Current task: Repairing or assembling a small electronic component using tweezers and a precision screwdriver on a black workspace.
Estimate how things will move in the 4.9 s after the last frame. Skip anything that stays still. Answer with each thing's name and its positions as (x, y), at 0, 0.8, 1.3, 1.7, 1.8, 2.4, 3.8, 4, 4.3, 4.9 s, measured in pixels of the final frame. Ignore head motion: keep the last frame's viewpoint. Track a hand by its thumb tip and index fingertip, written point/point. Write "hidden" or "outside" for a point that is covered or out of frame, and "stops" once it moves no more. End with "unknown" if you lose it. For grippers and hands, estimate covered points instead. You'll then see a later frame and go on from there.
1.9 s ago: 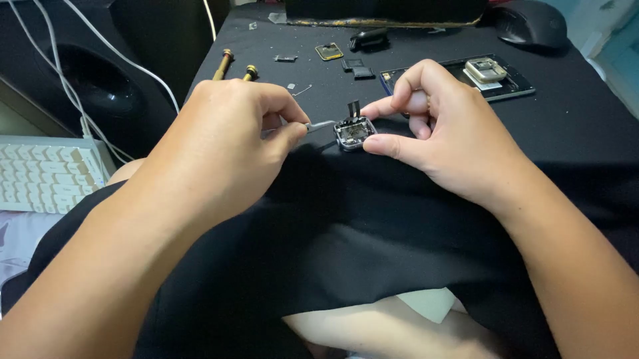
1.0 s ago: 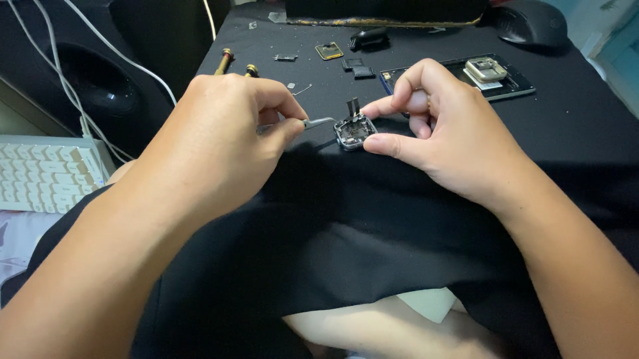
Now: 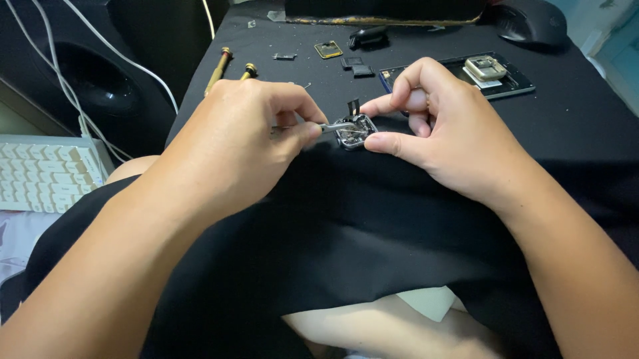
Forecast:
curved metal tweezers: (321, 128) (322, 131) (320, 126) (313, 127) (313, 126) (233, 84) (272, 38) stops
thin silver metal bracket: (355, 131) hidden hidden hidden hidden hidden (275, 87) (275, 87) hidden hidden
left hand: (318, 130)/(320, 135) (317, 131)/(321, 134) (313, 128)/(318, 131) (304, 128)/(308, 137) (304, 126)/(308, 134) (226, 83)/(231, 87) (264, 20)/(268, 20) (233, 28)/(245, 32) (250, 86)/(278, 83) (366, 146)/(341, 117)

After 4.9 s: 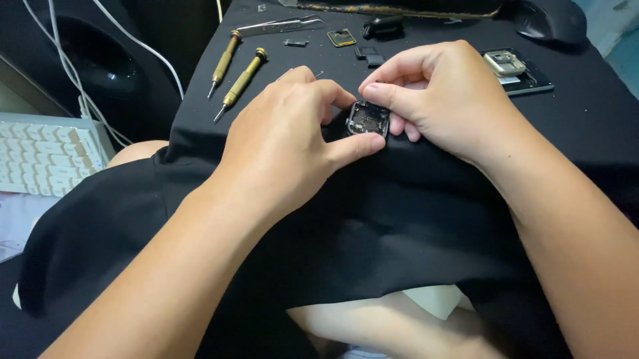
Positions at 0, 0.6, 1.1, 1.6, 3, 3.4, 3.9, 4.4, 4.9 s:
open smartwatch case: (368, 120) (370, 118) (370, 116) (369, 118) (370, 122) (370, 122) (378, 118) stops
curved metal tweezers: (280, 24) (280, 24) (280, 24) (280, 24) (280, 24) (280, 24) (280, 24) (280, 24) (289, 53)
left hand: (379, 141)/(354, 109) (374, 138)/(357, 99) (371, 137)/(358, 100) (382, 138)/(352, 108) (369, 146)/(349, 110) (365, 144)/(358, 113) (350, 125)/(353, 102) (255, 27)/(254, 11) (256, 25)/(255, 36)
right hand: (366, 91)/(360, 97) (374, 84)/(372, 86) (381, 81)/(373, 82) (384, 75)/(379, 72) (368, 148)/(375, 95) (375, 146)/(381, 91) (376, 138)/(384, 93) (383, 130)/(390, 92) (387, 123)/(394, 88)

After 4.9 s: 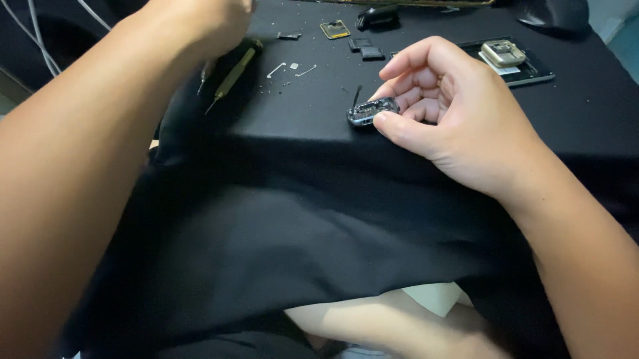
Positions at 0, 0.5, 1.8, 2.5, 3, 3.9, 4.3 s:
curved metal tweezers: (278, 53) (289, 92) (308, 126) (306, 125) (306, 124) (292, 100) (292, 101)
left hand: (245, 20)/(245, 31) (294, 94)/(305, 84) (331, 126)/(320, 125) (333, 122)/(321, 127) (333, 122)/(318, 127) (306, 101)/(318, 99) (306, 101)/(315, 102)
right hand: (379, 120)/(386, 83) (372, 131)/(381, 82) (368, 131)/(385, 82) (369, 132)/(384, 84) (368, 130)/(385, 83) (375, 130)/(387, 83) (379, 118)/(389, 83)

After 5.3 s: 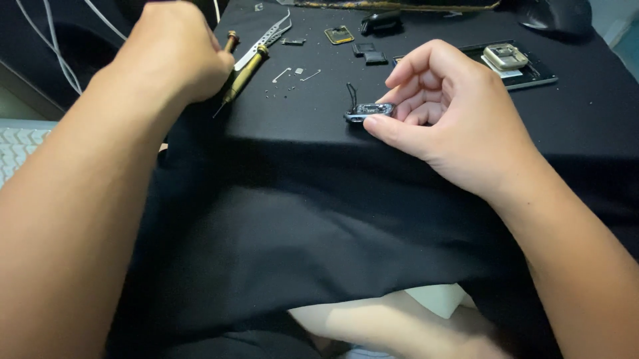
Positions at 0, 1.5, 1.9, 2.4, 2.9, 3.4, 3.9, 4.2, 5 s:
brass screwdriver with red band: (229, 48) (311, 87) (309, 92) (317, 96) (320, 93) (328, 90) (326, 93) (325, 93) (314, 89)
left hand: (226, 50)/(218, 56) (326, 94)/(317, 49) (324, 105)/(310, 58) (319, 114)/(324, 65) (336, 101)/(329, 70) (338, 97)/(346, 34) (335, 104)/(343, 35) (332, 106)/(339, 38) (327, 104)/(324, 32)
right hand: (368, 124)/(392, 91) (365, 122)/(380, 117) (364, 122)/(377, 117) (366, 120)/(378, 117) (366, 118)/(377, 119) (369, 120)/(380, 119) (369, 120)/(380, 120) (368, 121)/(379, 120) (367, 123)/(385, 105)

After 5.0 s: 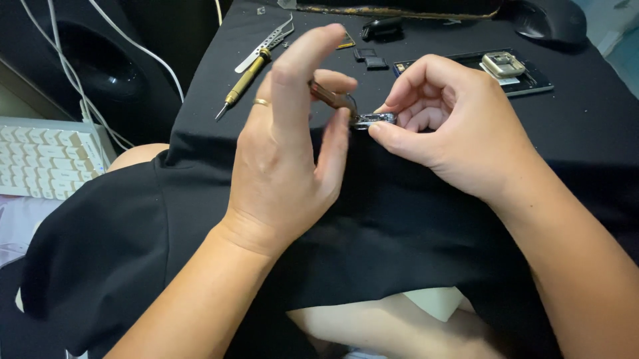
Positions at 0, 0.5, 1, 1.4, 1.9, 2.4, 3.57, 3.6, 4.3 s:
brass screwdriver with red band: (329, 97) (319, 91) (317, 87) (309, 79) (213, 29) (285, 27) (323, 81) (323, 81) (331, 94)
left hand: (336, 111)/(337, 41) (333, 108)/(311, 26) (333, 102)/(310, 28) (333, 93)/(292, 19) (242, 40)/(217, 24) (296, 43)/(293, 20) (338, 100)/(322, 45) (339, 100)/(322, 46) (341, 105)/(338, 75)

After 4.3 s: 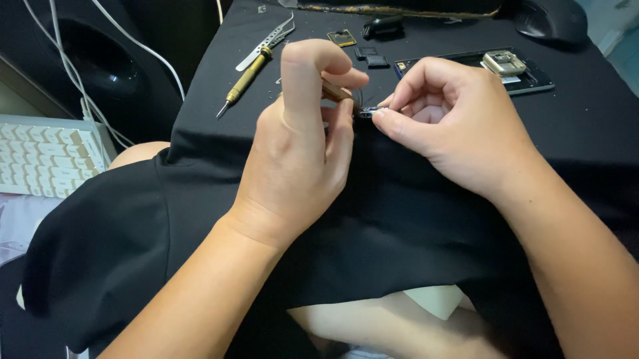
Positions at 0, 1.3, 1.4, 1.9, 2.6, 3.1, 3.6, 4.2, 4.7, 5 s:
brass screwdriver with red band: (333, 92) (337, 90) (331, 89) (330, 90) (323, 88) (309, 82) (305, 75) (309, 80) (307, 80) (300, 73)
left hand: (343, 103)/(340, 73) (351, 100)/(347, 65) (345, 102)/(349, 53) (350, 100)/(348, 55) (343, 105)/(339, 40) (337, 96)/(314, 28) (334, 86)/(306, 21) (332, 91)/(312, 27) (332, 88)/(308, 33) (325, 78)/(291, 25)
right hand: (376, 118)/(393, 115) (378, 117)/(394, 116) (376, 117)/(394, 115) (376, 118)/(394, 117) (375, 118)/(393, 117) (375, 120)/(392, 113) (372, 130)/(395, 103) (371, 138)/(392, 104) stops

